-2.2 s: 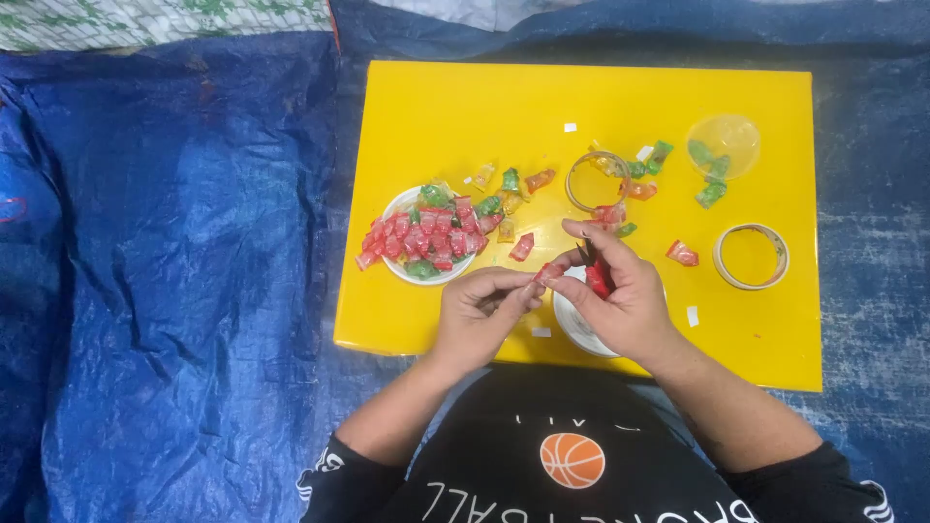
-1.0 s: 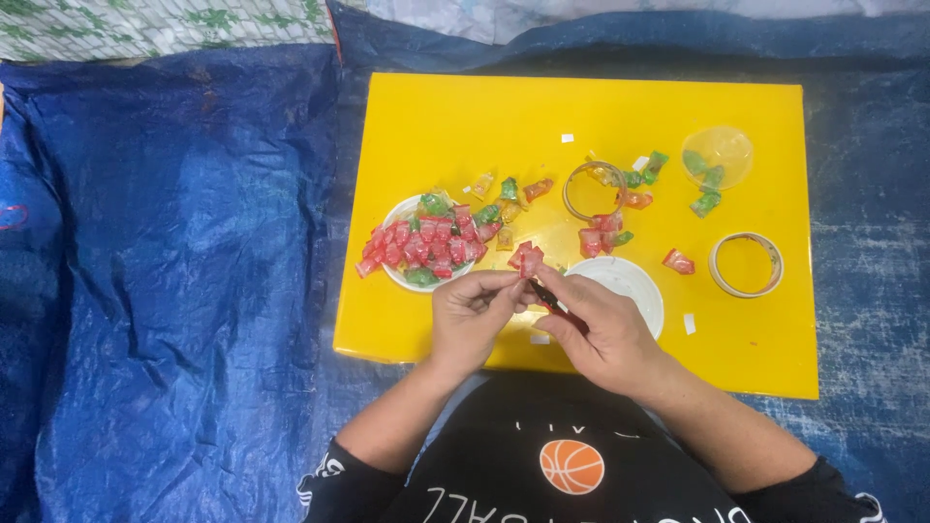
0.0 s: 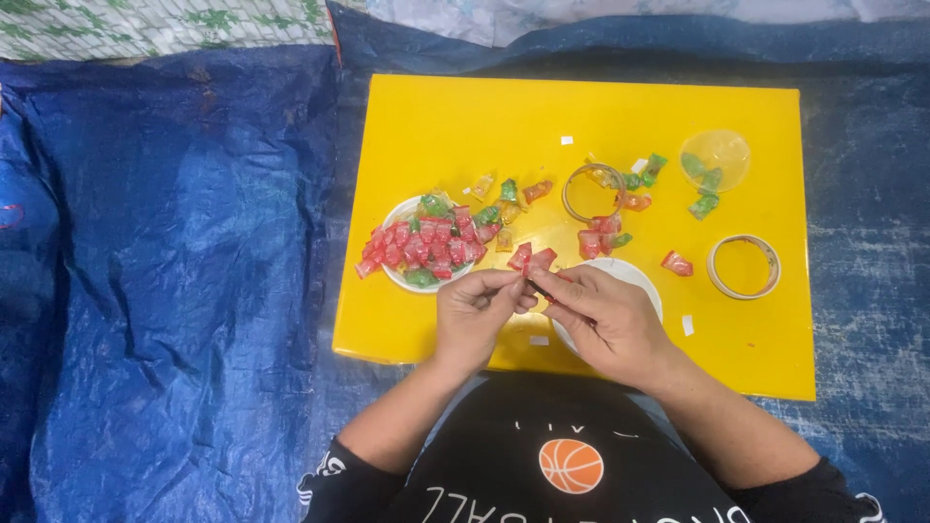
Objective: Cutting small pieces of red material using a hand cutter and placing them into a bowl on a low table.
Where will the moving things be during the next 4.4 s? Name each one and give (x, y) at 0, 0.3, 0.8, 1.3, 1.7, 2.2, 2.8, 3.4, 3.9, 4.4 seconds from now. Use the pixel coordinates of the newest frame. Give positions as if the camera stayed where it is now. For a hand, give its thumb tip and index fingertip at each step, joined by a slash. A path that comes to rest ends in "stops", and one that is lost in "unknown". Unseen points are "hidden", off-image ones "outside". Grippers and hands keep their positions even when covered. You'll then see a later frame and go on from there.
red-handled thread snips: (546, 295) (544, 293) (553, 276) (559, 298) (586, 317) (600, 319) (562, 305) (558, 310) (568, 290) (574, 311)
red candy in wrapper: (541, 261) (537, 262) (534, 264) (530, 277) (543, 287) (528, 292) (523, 297) (525, 282) (527, 284) (524, 273)
left hand: (520, 286)/(521, 272) (520, 287)/(521, 273) (523, 287)/(524, 274) (526, 288)/(525, 278) (554, 306)/(538, 257) (543, 309)/(534, 289) (536, 306)/(533, 289) (535, 301)/(532, 263) (530, 309)/(538, 276) (523, 295)/(524, 253)
right hand: (558, 309)/(531, 273) (555, 309)/(530, 269) (558, 302)/(530, 267) (573, 303)/(536, 271) (593, 296)/(553, 265) (602, 297)/(567, 257) (573, 312)/(541, 270) (561, 327)/(535, 278) (567, 318)/(534, 282) (578, 321)/(549, 263)

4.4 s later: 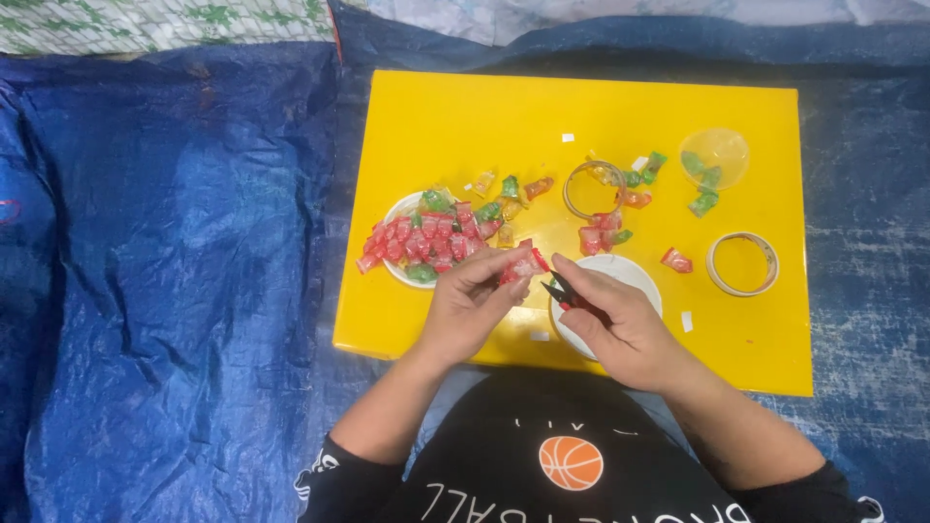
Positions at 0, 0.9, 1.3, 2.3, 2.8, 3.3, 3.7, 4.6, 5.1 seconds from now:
red candy in wrapper: (525, 266) (526, 274) (528, 282) (528, 282) (529, 281) (531, 277) (533, 284) (532, 290) (543, 269)
left hand: (523, 287)/(525, 246) (535, 298)/(535, 254) (538, 302)/(538, 262) (536, 299)/(522, 270) (536, 297)/(523, 268) (542, 294)/(533, 259) (546, 300)/(534, 267) (540, 295)/(535, 286) (545, 289)/(536, 268)
right hand: (579, 312)/(550, 255) (572, 313)/(544, 261) (573, 317)/(543, 268) (581, 307)/(541, 272) (585, 324)/(554, 271) (577, 307)/(542, 264) (588, 304)/(550, 266) (596, 313)/(556, 279) (594, 315)/(556, 282)

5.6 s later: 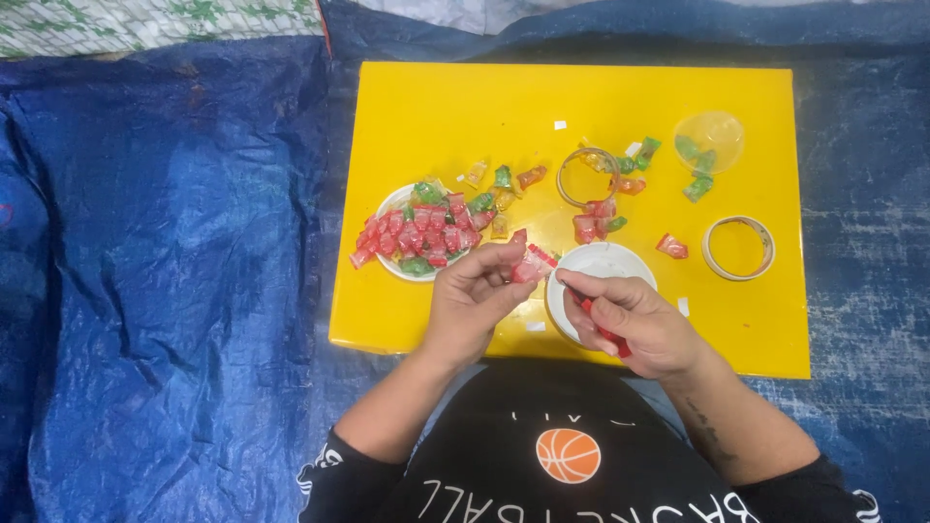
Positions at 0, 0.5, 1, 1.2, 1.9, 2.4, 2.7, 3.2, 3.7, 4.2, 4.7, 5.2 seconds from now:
red-handled thread snips: (593, 312) (595, 314) (595, 314) (601, 315) (602, 293) (570, 299) (568, 297) (570, 290) (563, 300) (571, 297) (623, 305) (724, 311)
red candy in wrapper: (533, 266) (550, 276) (539, 275) (539, 273) (530, 274) (530, 273) (530, 275) (532, 270) (533, 269) (536, 270) (531, 270) (515, 250)
left hand: (536, 289)/(522, 247) (551, 304)/(547, 260) (543, 292)/(541, 260) (541, 288)/(542, 257) (539, 288)/(532, 261) (538, 287)/(532, 262) (541, 292)/(530, 270) (540, 290)/(532, 262) (539, 287)/(535, 265) (544, 292)/(539, 272) (533, 286)/(524, 259) (521, 250)/(519, 248)
right hand: (602, 304)/(566, 270) (603, 306)/(567, 270) (607, 306)/(569, 272) (613, 306)/(577, 271) (594, 305)/(579, 238) (567, 307)/(539, 259) (565, 306)/(536, 259) (567, 308)/(550, 249) (559, 311)/(530, 263) (585, 303)/(552, 271) (622, 285)/(597, 238) (730, 283)/(709, 247)

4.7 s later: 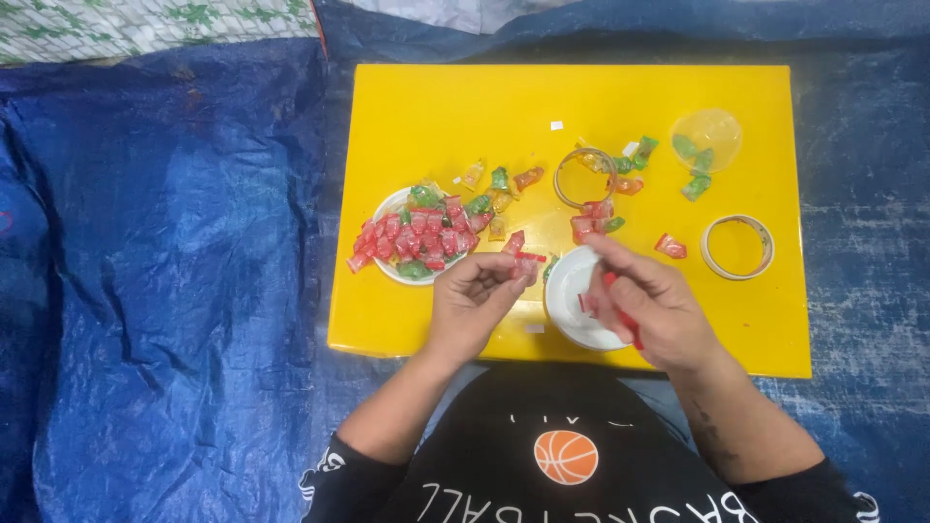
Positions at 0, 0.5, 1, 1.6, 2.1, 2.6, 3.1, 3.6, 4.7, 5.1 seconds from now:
red-handled thread snips: (619, 302) (730, 302) (741, 282) (729, 294) (739, 274) (732, 273) (722, 275) (711, 269) (718, 265) (588, 284)
red candy in wrapper: (526, 267) (507, 247) (508, 261) (504, 250) stops
left hand: (529, 283)/(520, 256) (518, 246)/(516, 243) (501, 263)/(505, 250) outside/(686, 511) (748, 354)/(779, 335) (473, 73)/(483, 71) (382, 88)/(396, 88) unknown
right hand: (619, 282)/(592, 233) (730, 277)/(709, 240) (702, 275)/(701, 273) (703, 280)/(707, 271) (703, 271)/(714, 253) (700, 269)/(710, 255) (694, 269)/(705, 254) (685, 266)/(696, 250) (677, 260)/(672, 259) (553, 286)/(548, 300)

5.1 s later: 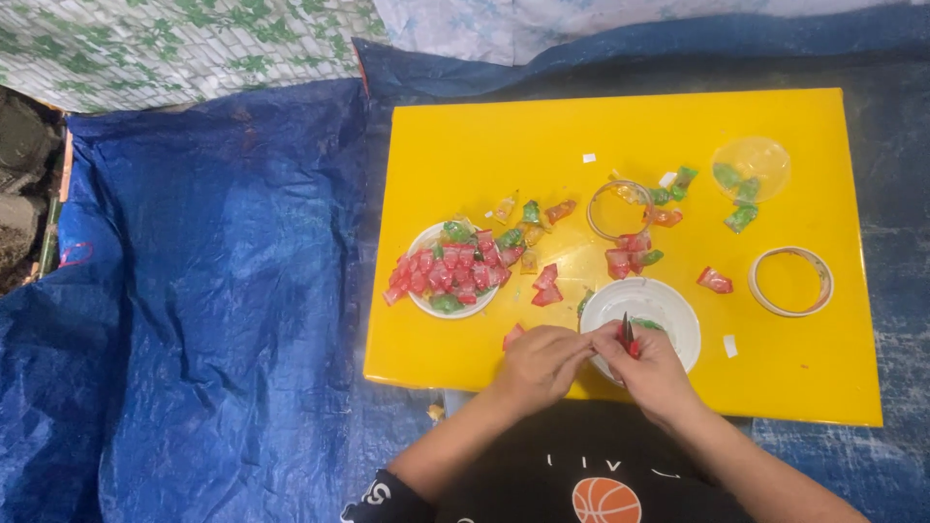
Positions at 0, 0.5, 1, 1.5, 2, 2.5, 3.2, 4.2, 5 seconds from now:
red-handled thread snips: (631, 341) (799, 333) (780, 331) (793, 351) stops
red wrapper scrap: (655, 359) (655, 359) (655, 359) (655, 359) (655, 359) (655, 359) (685, 399) (675, 362) (636, 339)
left hand: (589, 349)/(593, 339) (534, 329)/(555, 301) (513, 330)/(520, 315) (525, 332)/(523, 326) (572, 358)/(564, 337) (630, 365)/(650, 314) (644, 363)/(644, 309) (643, 350)/(650, 344) (610, 330)/(604, 335)
right hand: (596, 334)/(590, 349) (747, 310)/(752, 315) (752, 324)/(765, 307) (730, 294)/(738, 278) (720, 291)/(729, 272) (697, 365)/(707, 342) (672, 383)/(685, 381) (689, 346)/(669, 337) (650, 352)/(651, 328)

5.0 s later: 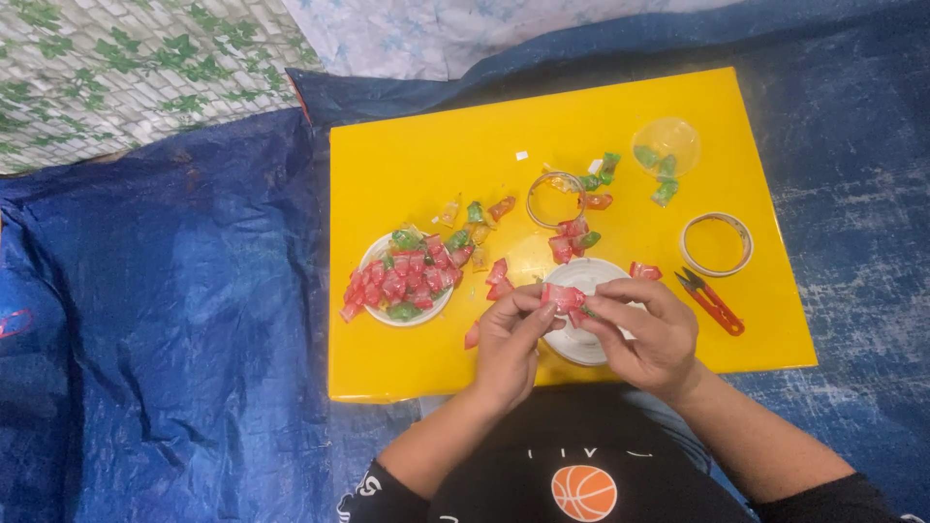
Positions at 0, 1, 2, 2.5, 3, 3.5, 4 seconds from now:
red wrapper scrap: (564, 299) (553, 313) (561, 313) (566, 308) (570, 319) (572, 316) (568, 305)
left hand: (556, 307)/(552, 312) (548, 322)/(539, 322) (565, 320)/(551, 301) (560, 313)/(551, 302) (566, 328)/(569, 312) (570, 329)/(572, 313) (571, 322)/(556, 270)
right hand: (592, 319)/(589, 297) (575, 311)/(569, 308) (599, 316)/(596, 305) (582, 325)/(583, 299) (589, 321)/(594, 282) (585, 324)/(592, 277) (597, 305)/(605, 265)

